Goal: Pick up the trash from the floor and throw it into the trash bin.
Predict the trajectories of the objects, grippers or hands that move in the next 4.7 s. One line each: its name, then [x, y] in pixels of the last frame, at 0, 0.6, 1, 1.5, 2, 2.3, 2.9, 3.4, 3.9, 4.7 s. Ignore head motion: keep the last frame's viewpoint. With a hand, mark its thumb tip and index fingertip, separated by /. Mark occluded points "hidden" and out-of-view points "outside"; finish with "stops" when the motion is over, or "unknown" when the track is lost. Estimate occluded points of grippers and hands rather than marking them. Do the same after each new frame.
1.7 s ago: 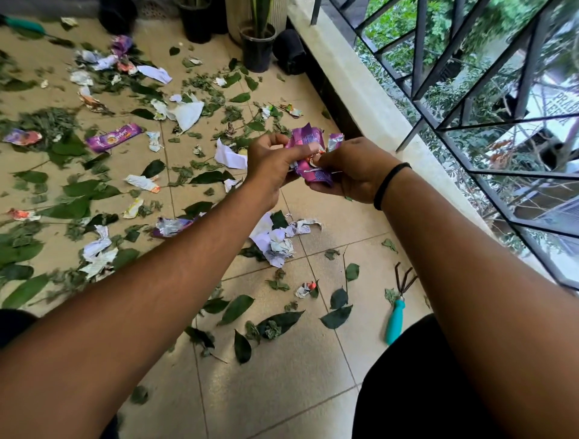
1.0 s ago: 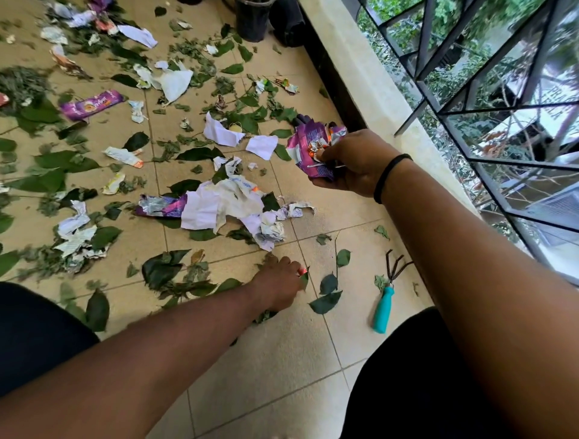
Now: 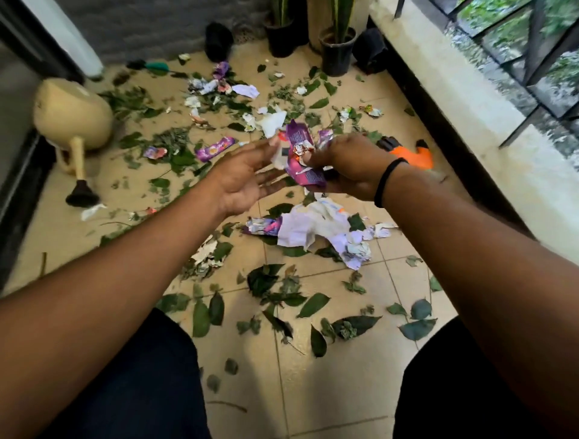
bunch of purple wrappers and paper scraps: [303, 156] [278, 175] [259, 180] [220, 181] [235, 186] [253, 172] [284, 165] [282, 157] [280, 167] [281, 163]
small red and white wrapper: [280, 145] [257, 159] [251, 171] [215, 175] [226, 178] [246, 160] hidden hidden hidden hidden
crumpled off-white printed paper: [204, 251] [204, 251] [204, 251] [209, 262] [209, 256] [203, 189] [264, 149] [247, 157] [226, 155] [241, 169]
left hand: [280, 146]/[282, 146] [278, 164]/[273, 160] [209, 195]/[207, 198] [210, 272]/[208, 268] [199, 258]/[198, 253] [207, 196]/[197, 188] [256, 153]/[254, 156] [242, 153]/[243, 150] [231, 150]/[231, 152] [241, 152]/[252, 150]
right hand: [302, 164]/[304, 162] [273, 169]/[273, 178] [267, 186]/[272, 186] [233, 186]/[240, 185] [247, 191]/[254, 190] [263, 175]/[268, 179] [284, 160]/[282, 167] [293, 162]/[295, 167] [291, 168]/[293, 176] [293, 162]/[294, 172]

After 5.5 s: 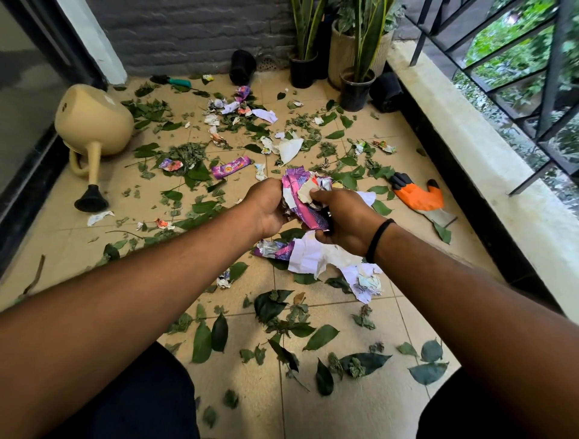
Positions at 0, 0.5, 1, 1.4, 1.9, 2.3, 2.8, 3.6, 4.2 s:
bunch of purple wrappers and paper scraps: [304, 196] [306, 195] [302, 188] [311, 185] [318, 189] [310, 182] [319, 191] [279, 213] [302, 226]
crumpled off-white printed paper: [288, 206] [289, 189] [290, 169] [291, 152] [329, 174] [313, 172] [319, 183] [279, 224] [303, 238]
left hand: [295, 190]/[307, 187] [299, 190]/[310, 189] [274, 182]/[292, 176] [276, 147]/[285, 141] [320, 171]/[323, 168] [312, 177]/[311, 180] [323, 196]/[330, 192] [202, 252]/[203, 253] [248, 248]/[252, 244]
right hand: [311, 194]/[309, 201] [312, 203]/[310, 208] [316, 194]/[325, 201] [322, 192]/[333, 196] [320, 190]/[322, 193] [317, 186]/[318, 191] [324, 178]/[318, 197] [287, 204]/[290, 217] [309, 214]/[314, 230]

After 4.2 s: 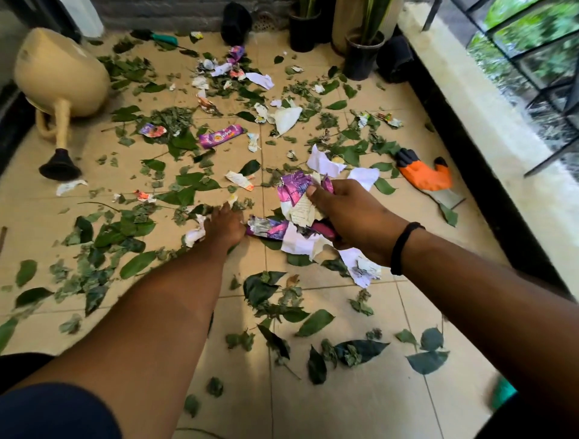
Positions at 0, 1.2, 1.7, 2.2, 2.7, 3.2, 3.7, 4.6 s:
bunch of purple wrappers and paper scraps: [301, 197] [299, 198] [299, 199] [302, 201] [350, 161] [372, 169] [317, 164] [282, 217]
crumpled off-white printed paper: [302, 212] [302, 212] [302, 213] [305, 214] [345, 171] hidden hidden hidden
small yellow wrapper: [233, 200] [237, 211] [240, 210] [245, 220] [340, 124] [370, 154] [313, 148] [278, 198]
left hand: [239, 225]/[243, 221] [231, 207]/[227, 207] [214, 209]/[200, 204] [232, 217]/[238, 212] [333, 126]/[348, 121] [359, 156]/[375, 150] [316, 134]/[320, 147] [221, 275]/[218, 254]
right hand: [311, 184]/[315, 203] [307, 185]/[314, 205] [307, 186]/[309, 204] [309, 188]/[310, 211] [365, 160]/[364, 176] [380, 155]/[366, 167] [318, 169]/[317, 170] [292, 206]/[300, 219]

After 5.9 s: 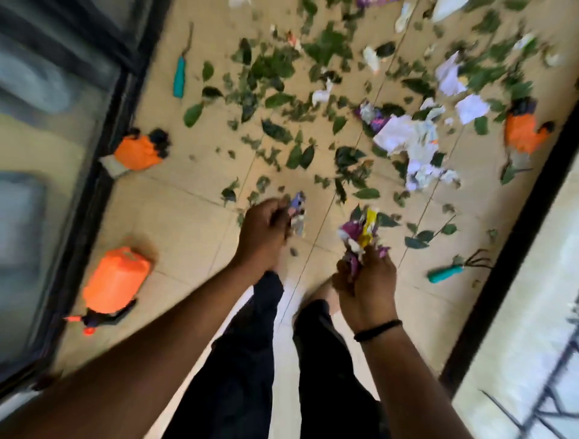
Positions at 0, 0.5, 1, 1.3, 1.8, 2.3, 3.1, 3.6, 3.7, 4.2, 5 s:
bunch of purple wrappers and paper scraps: [360, 237] hidden hidden hidden outside outside [48, 435] outside outside outside hidden
small yellow wrapper: [368, 226] hidden hidden hidden hidden outside outside outside outside hidden hidden
crumpled blue and white wrapper: [297, 214] hidden hidden hidden hidden outside hidden hidden hidden hidden hidden

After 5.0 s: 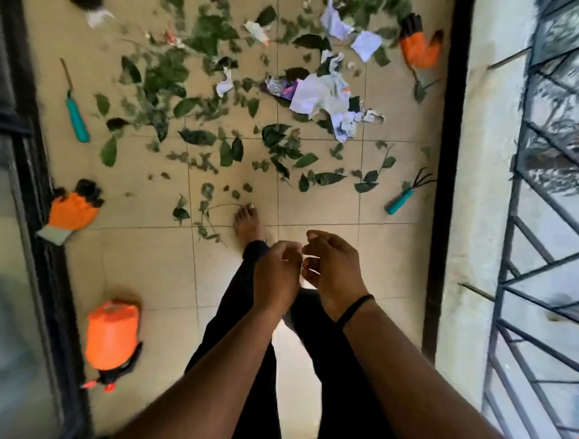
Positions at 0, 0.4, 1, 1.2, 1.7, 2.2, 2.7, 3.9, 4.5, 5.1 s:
twisted white paper scrap: [224, 82] [224, 82] [224, 82] [224, 82] [224, 82] [224, 82] [224, 82] [271, 35] [311, 44] [290, 82]
left hand: [295, 247]/[300, 247] [308, 199]/[301, 194] [299, 144]/[295, 142] [306, 146]/[292, 134] [305, 148]/[288, 129] [306, 146]/[286, 119] [299, 126]/[292, 128] [277, 27]/[275, 31] [306, 52]/[312, 41] [206, 54]/[207, 49]
right hand: [310, 237]/[303, 232] [320, 185]/[319, 182] unknown

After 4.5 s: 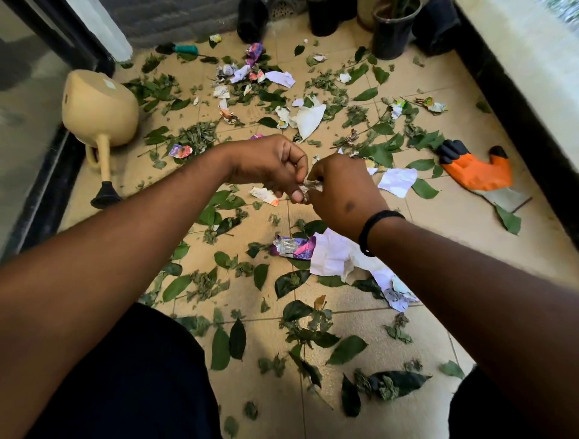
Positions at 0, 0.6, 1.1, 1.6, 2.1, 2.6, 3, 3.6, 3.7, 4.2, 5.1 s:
twisted white paper scrap: [308, 188] [283, 240] [284, 243] [315, 175] [359, 191] [377, 173] [354, 177] [379, 162] [379, 160] [388, 171] hidden
purple and silver biscuit wrapper: [293, 247] [293, 247] [293, 247] [293, 247] [293, 247] [293, 247] [298, 242] [323, 149] [322, 140] [362, 146] [378, 144]
large white crumpled paper: [360, 259] [360, 259] [360, 259] [360, 259] [360, 259] [360, 259] [360, 259] [360, 259] [360, 259] [360, 259] [365, 243]
left hand: [297, 198]/[302, 183] [207, 226]/[208, 221] [212, 224]/[201, 223] [244, 149]/[247, 149] [340, 183]/[343, 180] [341, 196]/[337, 199] [287, 263]/[290, 253] [308, 163]/[312, 154] [310, 155]/[310, 149] [357, 133]/[364, 146] [360, 246]/[361, 251]
right hand: [309, 189]/[312, 185] [296, 230]/[285, 229] [301, 231]/[291, 230] [330, 172]/[329, 171] [357, 181]/[349, 191] [381, 180]/[380, 193] [358, 189]/[357, 198] [382, 147]/[373, 144] [374, 147]/[367, 145] [381, 154]/[377, 156] [392, 153]/[394, 150]

